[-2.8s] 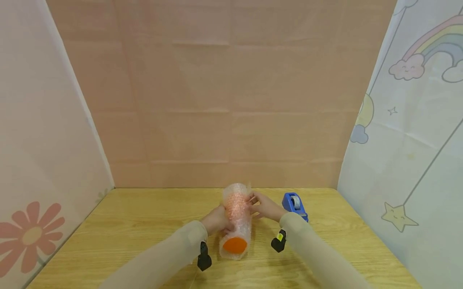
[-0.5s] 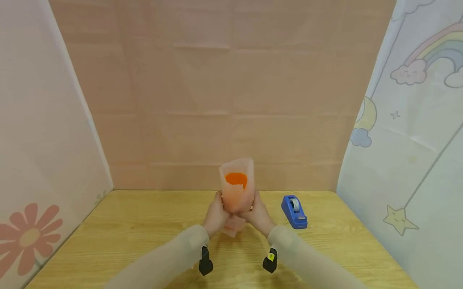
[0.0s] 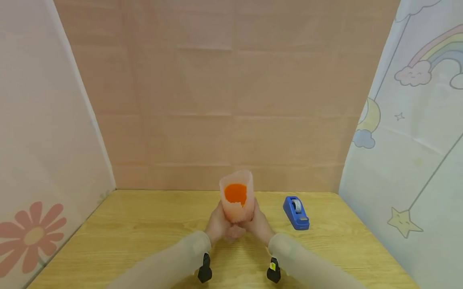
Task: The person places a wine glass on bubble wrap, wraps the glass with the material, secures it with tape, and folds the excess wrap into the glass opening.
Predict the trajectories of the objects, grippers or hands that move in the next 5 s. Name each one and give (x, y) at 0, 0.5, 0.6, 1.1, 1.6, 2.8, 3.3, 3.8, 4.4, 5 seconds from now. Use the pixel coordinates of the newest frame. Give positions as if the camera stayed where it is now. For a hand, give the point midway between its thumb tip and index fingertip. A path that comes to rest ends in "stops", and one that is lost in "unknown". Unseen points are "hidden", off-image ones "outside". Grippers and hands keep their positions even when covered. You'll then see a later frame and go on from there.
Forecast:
right hand: (243, 211) (245, 213) (246, 214) (252, 189) (243, 198) (242, 208) (247, 211) (246, 211) (248, 185) (251, 192)

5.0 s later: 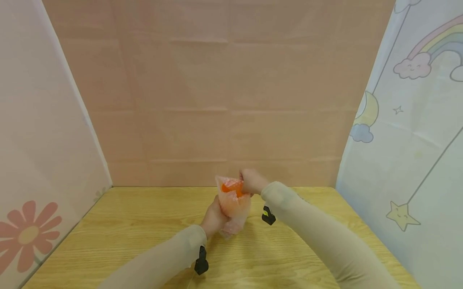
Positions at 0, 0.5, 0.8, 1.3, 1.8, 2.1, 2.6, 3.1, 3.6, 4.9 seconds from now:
left hand: (231, 211) (230, 210) (230, 210) (232, 210) (229, 210) (225, 191) (228, 192) (231, 192) (227, 192) (238, 208)
right hand: (247, 189) (230, 182) (237, 207) (241, 206) (240, 206) (240, 207) (239, 207) (240, 208) (240, 207) (245, 209)

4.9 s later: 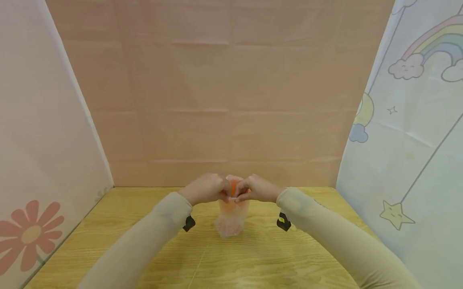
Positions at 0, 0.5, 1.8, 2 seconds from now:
orange wine glass in bubble wrap: (232, 207) (235, 206) (241, 213) hidden
left hand: (231, 203) (236, 179) (241, 190) unknown
right hand: (239, 204) (243, 205) (249, 210) unknown

